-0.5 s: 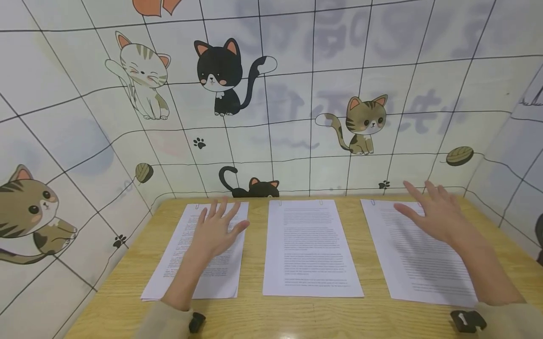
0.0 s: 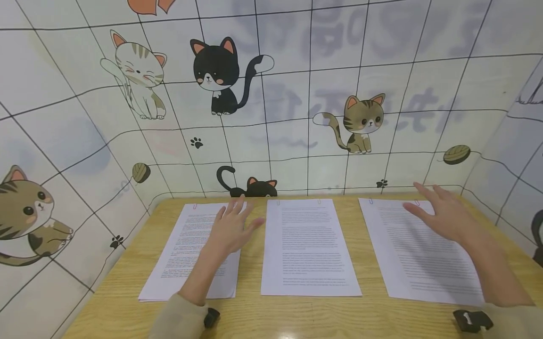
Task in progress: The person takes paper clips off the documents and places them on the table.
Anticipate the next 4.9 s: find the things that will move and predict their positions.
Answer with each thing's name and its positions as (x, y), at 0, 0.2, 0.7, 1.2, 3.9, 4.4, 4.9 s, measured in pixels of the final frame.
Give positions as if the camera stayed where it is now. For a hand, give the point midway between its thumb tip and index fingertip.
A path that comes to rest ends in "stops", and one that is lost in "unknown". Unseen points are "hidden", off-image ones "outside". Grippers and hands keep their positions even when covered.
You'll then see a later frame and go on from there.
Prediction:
blue paper clip: (371, 202) (371, 202) (371, 202) (371, 202) (371, 202) (369, 207) (366, 190)
pink paper clip: (417, 202) (417, 202) (417, 202) (417, 202) (417, 202) (416, 201) (421, 180)
left hand: (262, 211) (271, 208) (293, 208) (314, 209) (375, 239) (375, 240) (377, 236)
right hand: (415, 193) (419, 193) (435, 199) (449, 205) unknown

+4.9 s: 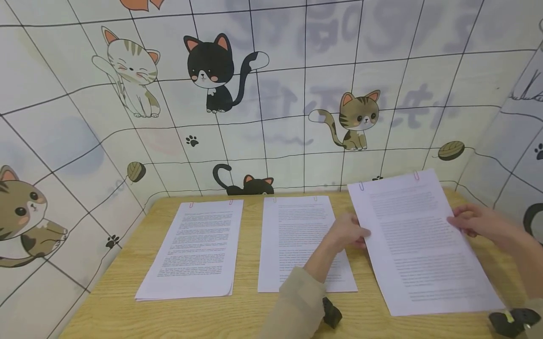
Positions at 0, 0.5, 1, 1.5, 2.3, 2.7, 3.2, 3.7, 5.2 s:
stack of printed documents: (416, 241) (408, 230) (395, 230) (375, 232) (334, 237) (322, 242) (312, 250) (314, 255) (324, 260)
blue paper clip: (361, 186) (360, 170) (350, 165) (331, 163) (288, 170) (274, 174) (269, 180) (267, 187) (269, 202)
pink paper clip: (416, 176) (416, 163) (411, 161) (395, 160) (356, 164) (346, 166) (340, 177) (342, 181) (343, 187)
left hand: (373, 232) (367, 220) (351, 215) (329, 217) (288, 227) (276, 232) (270, 236) (266, 227) (272, 198)
right hand: (454, 217) (446, 207) (428, 205) (410, 209) (370, 219) (357, 222) (349, 233) (348, 232) (354, 234)

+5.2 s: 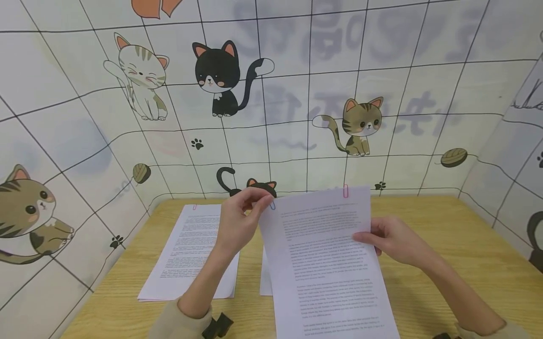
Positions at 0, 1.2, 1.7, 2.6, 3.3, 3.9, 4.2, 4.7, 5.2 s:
blue paper clip: (272, 203) (257, 199) (257, 219) (256, 249) (254, 269) (253, 275) stops
left hand: (275, 200) (259, 194) (261, 214) (261, 244) (258, 264) (258, 272) (257, 272) (259, 259) (264, 244)

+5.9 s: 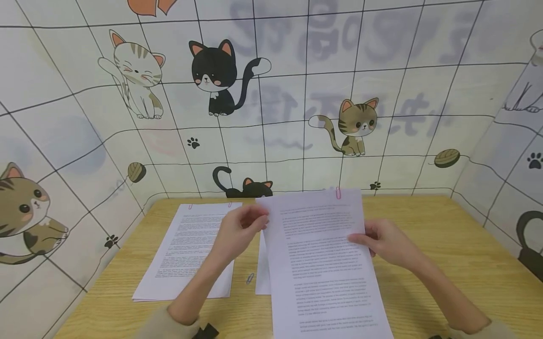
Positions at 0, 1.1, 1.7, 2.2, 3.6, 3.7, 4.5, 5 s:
pink paper clip: (339, 193) (336, 193) (335, 192) (334, 200) (324, 191) (324, 191) (302, 201) (290, 216)
left hand: (271, 218) (313, 192) (334, 187) (336, 196) (326, 185) (326, 185) (306, 197) (295, 211)
right hand: (352, 240) (351, 236) (352, 235) (353, 237) (355, 237) (355, 236) (357, 230) (358, 231)

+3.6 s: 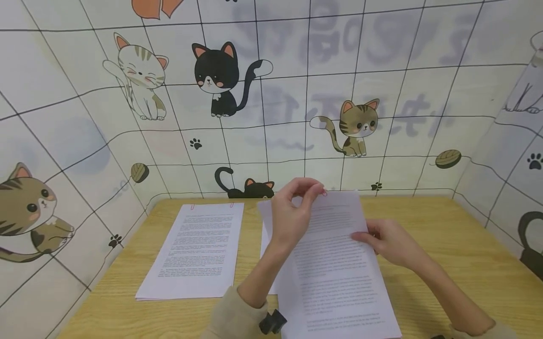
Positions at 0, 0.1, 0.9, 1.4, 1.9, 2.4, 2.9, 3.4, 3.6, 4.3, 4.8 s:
pink paper clip: (324, 193) (324, 193) (302, 202) (290, 218) (272, 232) (258, 248) (250, 261) (245, 269) (245, 270) (248, 275) (248, 275)
left hand: (326, 187) (326, 187) (307, 199) (295, 213) (279, 228) (263, 241) (255, 254) (251, 264) (250, 267) (252, 263) (262, 248)

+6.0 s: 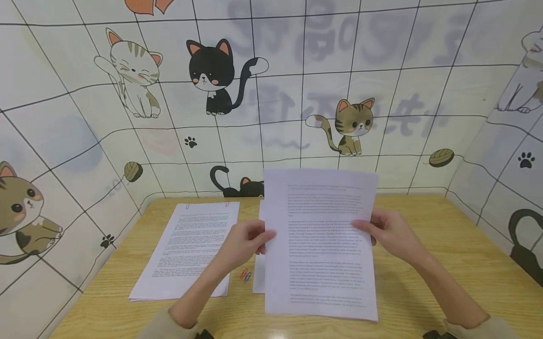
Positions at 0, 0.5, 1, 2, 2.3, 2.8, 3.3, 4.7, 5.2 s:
stack of printed documents: (320, 242) (317, 230) (322, 220) (356, 211) (367, 215) (381, 218) (392, 224) (404, 243) (402, 245)
left hand: (276, 238) (275, 232) (278, 223) (313, 220) (324, 220) (337, 222) (348, 228) (364, 245) (364, 236)
right hand: (355, 223) (357, 218) (366, 219) (400, 202) (410, 201) (421, 200) (430, 203) unknown

